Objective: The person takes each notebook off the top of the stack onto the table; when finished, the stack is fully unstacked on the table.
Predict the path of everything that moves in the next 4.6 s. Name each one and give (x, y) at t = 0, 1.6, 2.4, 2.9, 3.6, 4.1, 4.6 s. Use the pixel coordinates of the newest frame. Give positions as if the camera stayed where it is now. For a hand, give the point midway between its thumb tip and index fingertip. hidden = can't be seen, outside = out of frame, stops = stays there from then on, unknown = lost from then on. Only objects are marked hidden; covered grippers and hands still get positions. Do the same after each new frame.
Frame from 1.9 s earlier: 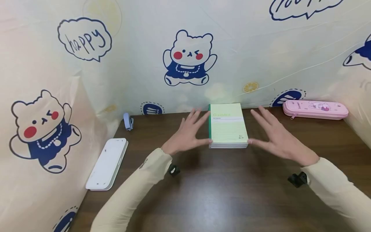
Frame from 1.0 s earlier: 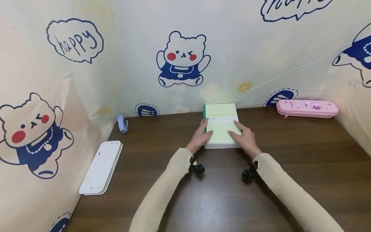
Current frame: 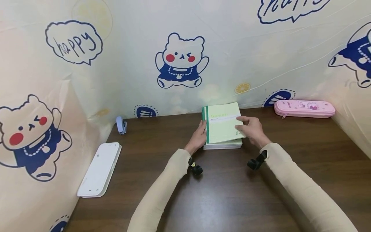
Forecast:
green Gambit notebook: (224, 122) (260, 127) stops
green Gambit notebook: hidden (222, 124) (222, 124) (222, 124) (223, 123) (224, 123) (196, 118)
left hand: (201, 124) (202, 124) (203, 129) (204, 131) (207, 124) (208, 122) (179, 120)
right hand: (232, 122) (249, 123) (225, 130) (226, 130) (227, 129) (227, 129) (229, 131)

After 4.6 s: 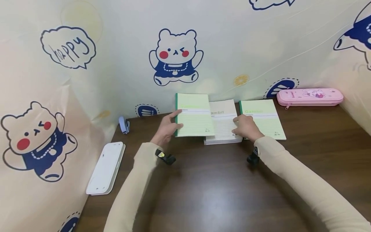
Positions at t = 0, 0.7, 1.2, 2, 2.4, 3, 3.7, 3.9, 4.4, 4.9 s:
green Gambit notebook: (194, 115) (184, 124) stops
beige Gambit notebook: (223, 120) (223, 120) (223, 120) (223, 120) (223, 120) (221, 119) (219, 118) (216, 118) (212, 119) (157, 124)
left hand: (177, 117) (167, 126) (171, 130) (195, 117) (206, 121) (205, 117) (201, 116) (199, 116) (191, 117) (138, 124)

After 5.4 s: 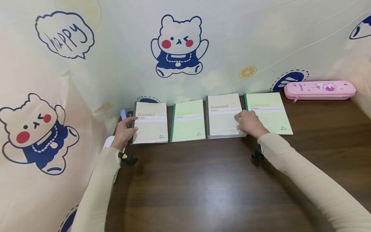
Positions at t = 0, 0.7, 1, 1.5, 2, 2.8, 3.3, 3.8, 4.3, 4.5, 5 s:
beige Gambit notebook: (226, 115) (226, 115) (226, 115) (226, 115) (226, 115) (226, 113) (226, 112) (221, 109) (164, 130) (147, 156) (148, 173)
left hand: (131, 123) (138, 129) (146, 120) (205, 112) (209, 116) (206, 108) (212, 110) (204, 105) (146, 131) (129, 159) (133, 177)

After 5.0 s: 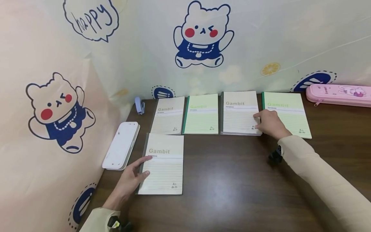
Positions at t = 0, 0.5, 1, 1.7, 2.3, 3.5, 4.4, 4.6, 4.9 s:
beige Gambit notebook: (241, 112) (241, 112) (241, 112) (241, 112) (242, 112) (201, 144) (206, 165) stops
left hand: (145, 166) (147, 163) (206, 111) (223, 111) (225, 108) (179, 144) (187, 166) (188, 169) (188, 170)

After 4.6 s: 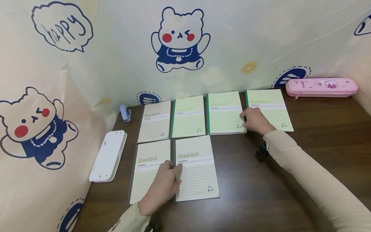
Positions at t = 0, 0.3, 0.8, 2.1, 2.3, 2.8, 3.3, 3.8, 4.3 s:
green Gambit notebook: (225, 112) (225, 112) (225, 112) (227, 112) (226, 112) (254, 118) (248, 165) (244, 167) (244, 168)
left hand: (175, 173) (176, 173) (204, 119) (204, 115) (203, 115) (201, 118) stops
right hand: (237, 119) (237, 119) (237, 120) (235, 113) (236, 111) (266, 122) (260, 167) (253, 171) (241, 138)

